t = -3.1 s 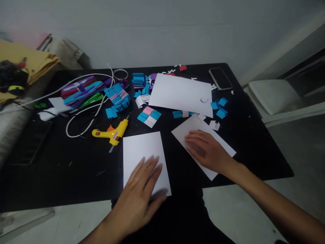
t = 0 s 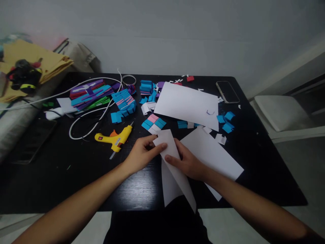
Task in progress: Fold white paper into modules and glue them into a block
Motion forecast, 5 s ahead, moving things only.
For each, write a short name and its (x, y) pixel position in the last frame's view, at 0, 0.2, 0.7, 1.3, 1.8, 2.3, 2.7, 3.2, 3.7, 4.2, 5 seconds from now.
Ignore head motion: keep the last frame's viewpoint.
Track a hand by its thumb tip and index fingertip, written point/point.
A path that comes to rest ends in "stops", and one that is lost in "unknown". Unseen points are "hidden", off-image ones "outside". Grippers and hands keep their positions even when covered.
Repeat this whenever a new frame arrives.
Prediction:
white paper sheet: (176, 174) (177, 173) (179, 178) (179, 180) (179, 177) (179, 179) (181, 179) (185, 181) (189, 179) (192, 180) (192, 180)
left hand: (167, 145)/(162, 150) (168, 145)/(160, 153) (167, 145)/(161, 152) (167, 145)/(160, 160) (168, 146)/(164, 148) (167, 147)/(165, 140) (168, 148)/(166, 140) (168, 149)/(168, 142) (168, 151)/(169, 144) stops
right hand: (164, 158)/(162, 142) (168, 150)/(167, 137) (169, 149)/(171, 132) (167, 153)/(169, 134) (168, 151)/(171, 138) (170, 147)/(171, 139) (170, 146)/(170, 140) (170, 145)/(171, 140) (170, 147)/(170, 138) stops

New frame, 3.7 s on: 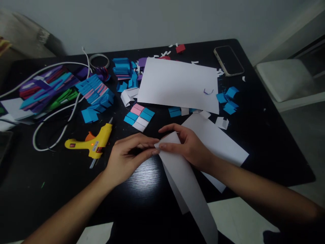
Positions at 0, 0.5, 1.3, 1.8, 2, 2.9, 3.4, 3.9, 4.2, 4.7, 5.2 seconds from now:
white paper sheet: (186, 185) (190, 185) (190, 185) (189, 185) (190, 185) (189, 185) (189, 187) (181, 179) (180, 186) (179, 179) (179, 220)
left hand: (158, 150)/(158, 141) (155, 150)/(159, 144) (156, 151)/(159, 144) (156, 150)/(159, 144) (156, 151)/(158, 145) (157, 151)/(159, 145) (153, 146)/(150, 151) (147, 140)/(143, 150) (149, 144)/(144, 154) (144, 141)/(140, 151) (139, 167)/(135, 172)
right hand: (159, 146)/(159, 132) (159, 148)/(160, 134) (159, 148)/(160, 135) (160, 148)/(161, 135) (160, 148)/(161, 136) (159, 149)/(161, 136) (158, 149)/(160, 135) (165, 132)/(166, 128) (162, 133)/(163, 134) (161, 138)/(162, 139) (139, 186)/(145, 181)

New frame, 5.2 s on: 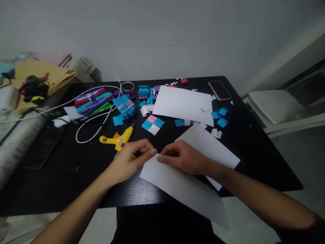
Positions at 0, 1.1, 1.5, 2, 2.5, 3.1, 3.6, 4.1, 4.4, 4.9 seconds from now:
white paper sheet: (183, 188) (155, 173) (157, 172) (156, 169) (156, 168) (155, 169) (154, 171) stops
left hand: (157, 150)/(153, 157) (166, 151)/(162, 154) (165, 149)/(160, 152) (164, 149)/(159, 154) (165, 149)/(159, 154) (167, 150)/(162, 153) stops
right hand: (156, 163)/(159, 164) (166, 149)/(167, 142) (169, 153)/(168, 143) (170, 153)/(167, 143) (169, 152)/(168, 144) (169, 153)/(168, 145) stops

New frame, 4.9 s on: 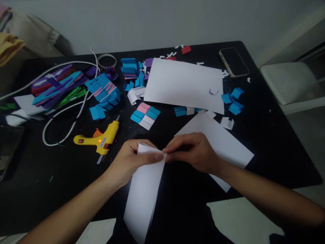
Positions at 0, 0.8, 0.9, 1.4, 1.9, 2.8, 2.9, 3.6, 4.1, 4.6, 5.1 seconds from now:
white paper sheet: (144, 191) (144, 193) (144, 193) (144, 192) (146, 191) (145, 189) (144, 188) (149, 193) (149, 183) (152, 159) (152, 156)
left hand: (164, 156)/(158, 157) (165, 155)/(159, 156) (165, 155)/(159, 156) (163, 155)/(158, 156) (163, 151)/(156, 155) (151, 134)/(150, 142) (151, 133)/(148, 141) (156, 149)/(149, 158) (152, 165)/(144, 171) (137, 155)/(135, 154) (150, 175)/(154, 155)
right hand: (165, 162)/(164, 152) (165, 161)/(165, 152) (165, 161)/(165, 152) (165, 162)/(164, 149) (163, 158)/(167, 155) (165, 145)/(169, 144) (165, 145)/(169, 144) (165, 151)/(168, 151) (171, 142)/(170, 142) (173, 154)/(165, 153) (168, 163)/(161, 155)

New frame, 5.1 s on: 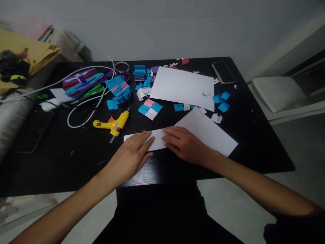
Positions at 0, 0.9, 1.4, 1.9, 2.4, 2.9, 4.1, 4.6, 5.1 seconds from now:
white paper sheet: (154, 139) (153, 173) (153, 172) (152, 171) (153, 171) (152, 172) (150, 172) (151, 171) (152, 178)
left hand: (152, 153)/(156, 139) (150, 189)/(156, 180) (147, 189)/(155, 183) (148, 187)/(156, 181) (147, 185)/(154, 180) (167, 185)/(161, 160) (136, 181)/(128, 160) (133, 179)/(127, 160) (120, 185)/(128, 177)
right hand: (167, 145)/(162, 140) (170, 187)/(165, 183) (170, 184)/(164, 183) (169, 181)/(165, 182) (161, 188)/(163, 167) (174, 177)/(172, 163) (153, 180)/(152, 178) (173, 174)/(170, 167) (181, 177)/(175, 173)

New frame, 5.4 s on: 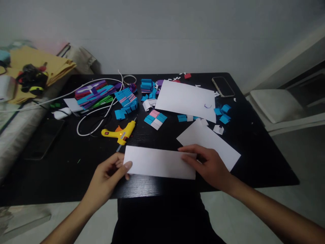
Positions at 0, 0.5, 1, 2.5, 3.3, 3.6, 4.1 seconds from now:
white paper sheet: (160, 163) (159, 157) (157, 151) stops
left hand: (132, 162)/(130, 166) (139, 150)/(138, 147) (156, 176)/(160, 162) (155, 176)/(159, 161) (156, 161)/(155, 166) (138, 161)/(135, 167) (115, 158)/(112, 163)
right hand: (183, 157)/(178, 153) (177, 144)/(173, 142) (166, 170)/(158, 163) (179, 156)/(180, 161) (174, 159)/(169, 160) (173, 158)/(169, 159) (166, 155)/(161, 151)

